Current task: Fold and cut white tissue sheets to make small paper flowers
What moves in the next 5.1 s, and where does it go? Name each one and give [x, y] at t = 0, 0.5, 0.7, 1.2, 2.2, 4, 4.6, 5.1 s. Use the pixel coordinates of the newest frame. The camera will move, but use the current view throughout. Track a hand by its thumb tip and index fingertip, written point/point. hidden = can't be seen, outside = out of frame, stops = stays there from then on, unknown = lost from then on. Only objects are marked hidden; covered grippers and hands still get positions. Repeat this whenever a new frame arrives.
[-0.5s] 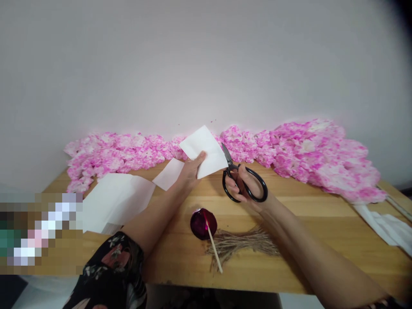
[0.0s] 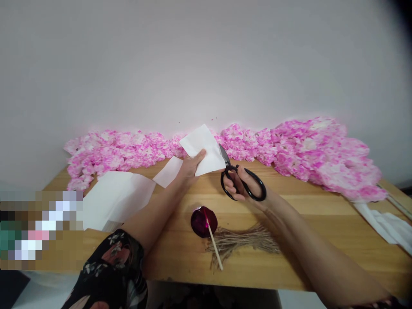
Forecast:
folded white tissue sheet: [203, 149] [204, 149] [205, 150] [204, 150] [206, 154] [207, 159] stops
left hand: [207, 148]/[206, 141] [207, 149]/[206, 143] [208, 150]/[209, 145] [208, 151]/[209, 146] [207, 152]/[209, 149] [212, 158]/[213, 151] stops
right hand: [238, 165]/[230, 181] [238, 163]/[231, 183] [239, 162]/[231, 181] [241, 161]/[224, 172] [237, 163]/[231, 175] [240, 161]/[226, 171] stops

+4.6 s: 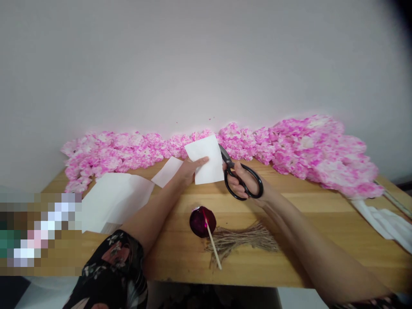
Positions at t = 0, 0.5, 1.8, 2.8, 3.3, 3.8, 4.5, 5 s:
black-handled scissors: [236, 173] [236, 171] [236, 171] [239, 169] [239, 169] [293, 188] [293, 184] [293, 184]
folded white tissue sheet: [205, 159] [207, 161] [207, 162] [209, 164] [210, 166] [211, 159] [224, 162] [223, 175]
left hand: [210, 158]/[210, 151] [211, 161]/[212, 152] [212, 161]/[212, 154] [214, 165]/[215, 159] [215, 167]/[216, 159] [212, 161]/[212, 152] [211, 160]/[213, 161] [215, 167]/[211, 172]
right hand: [234, 161]/[225, 171] [237, 160]/[224, 170] [234, 162]/[223, 170] [236, 160]/[224, 168] [234, 161]/[224, 168] [296, 182]/[281, 173] [233, 161]/[234, 164] [226, 173]/[224, 176]

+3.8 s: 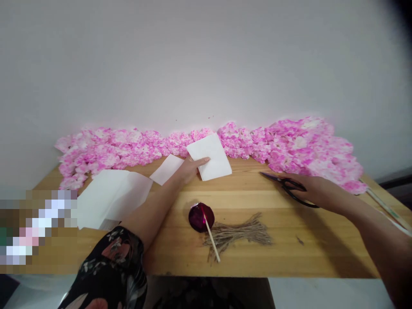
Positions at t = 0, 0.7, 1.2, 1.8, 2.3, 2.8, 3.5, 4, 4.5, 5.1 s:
folded white tissue sheet: [210, 157] [223, 160] [221, 172] [223, 173] [222, 174] [223, 173] [223, 175] [233, 169] [233, 165] [225, 174]
left hand: [211, 158]/[211, 150] [210, 158]/[212, 159] [213, 164]/[209, 169] [220, 170]/[216, 167] [221, 169]/[217, 166] [218, 161]/[217, 167] [220, 167]/[217, 169] [212, 164]/[208, 163] [206, 162]/[203, 161] [217, 172]/[220, 167]
right hand: [290, 179]/[276, 171] [231, 159]/[232, 162] [224, 170]/[222, 173] [220, 171]/[221, 177] [219, 171]/[221, 177] [220, 169]/[219, 172] [220, 169]/[221, 176] [248, 156]/[247, 159] [255, 156]/[252, 160] [237, 161]/[242, 170]

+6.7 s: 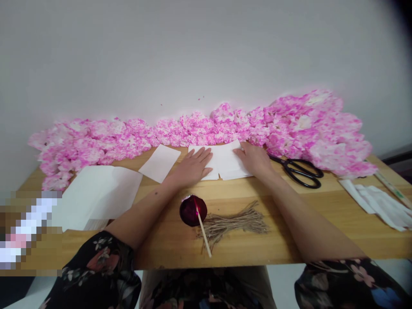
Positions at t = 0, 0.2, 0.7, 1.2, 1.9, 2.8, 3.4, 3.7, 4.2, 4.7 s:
black-handled scissors: [295, 169] [295, 169] [295, 169] [284, 163] [289, 182] [303, 133] [259, 113] [249, 159] [257, 154] [267, 145]
folded white tissue sheet: [220, 161] [219, 162] [219, 165] [219, 165] [217, 165] [215, 157] [230, 133] [215, 174] [215, 172] [225, 170]
left hand: [212, 169]/[213, 154] [211, 171]/[213, 156] [211, 152]/[212, 140] [211, 152]/[208, 156] [207, 153]/[211, 150] [222, 139]/[245, 116] [213, 137]/[239, 118] [212, 166]/[221, 157] [221, 147]/[221, 145] unknown
right hand: [236, 149]/[239, 151] [235, 150]/[238, 151] [233, 148]/[236, 150] [283, 164]/[280, 160] [280, 186]/[270, 171] [293, 134]/[295, 109] [248, 125]/[248, 110] [249, 161]/[241, 155] [255, 159]/[245, 150] [259, 148]/[250, 139]

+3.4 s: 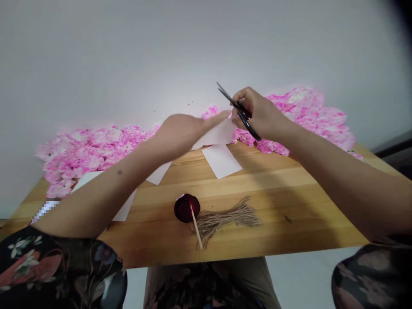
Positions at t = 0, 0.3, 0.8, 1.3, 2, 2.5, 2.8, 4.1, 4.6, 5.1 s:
black-handled scissors: [241, 112] [239, 156] [245, 151] [250, 141] [292, 158] [286, 177] [282, 173] [275, 171] [272, 170] [269, 170]
folded white tissue sheet: [216, 133] [207, 172] [208, 170] [214, 167] [220, 159] [215, 168] [214, 167] stops
left hand: [200, 138]/[223, 119] [203, 164]/[212, 156] [212, 147]/[213, 145] unknown
right hand: [233, 125]/[231, 111] [239, 158]/[231, 153] [242, 155]/[233, 148] [243, 144]/[234, 137] [269, 162]/[273, 153] [269, 178]/[266, 185] [266, 179]/[266, 182] [265, 171]/[250, 174] unknown

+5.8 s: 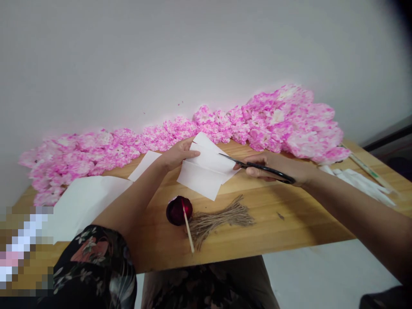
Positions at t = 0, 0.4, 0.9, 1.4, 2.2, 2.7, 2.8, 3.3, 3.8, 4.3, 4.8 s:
black-handled scissors: [257, 168] [256, 168] [253, 165] [252, 166] [249, 165] [249, 165] [248, 164] [246, 164] [243, 164] stops
right hand: [248, 174]/[235, 171] [247, 176]/[235, 169] [247, 174]/[232, 169] [241, 173]/[234, 169] [240, 174]/[235, 170] [238, 173]/[227, 163] [236, 170]/[225, 161] [233, 170]/[228, 168] [231, 170]/[225, 165] [232, 170]/[225, 164] [230, 169]/[220, 162]

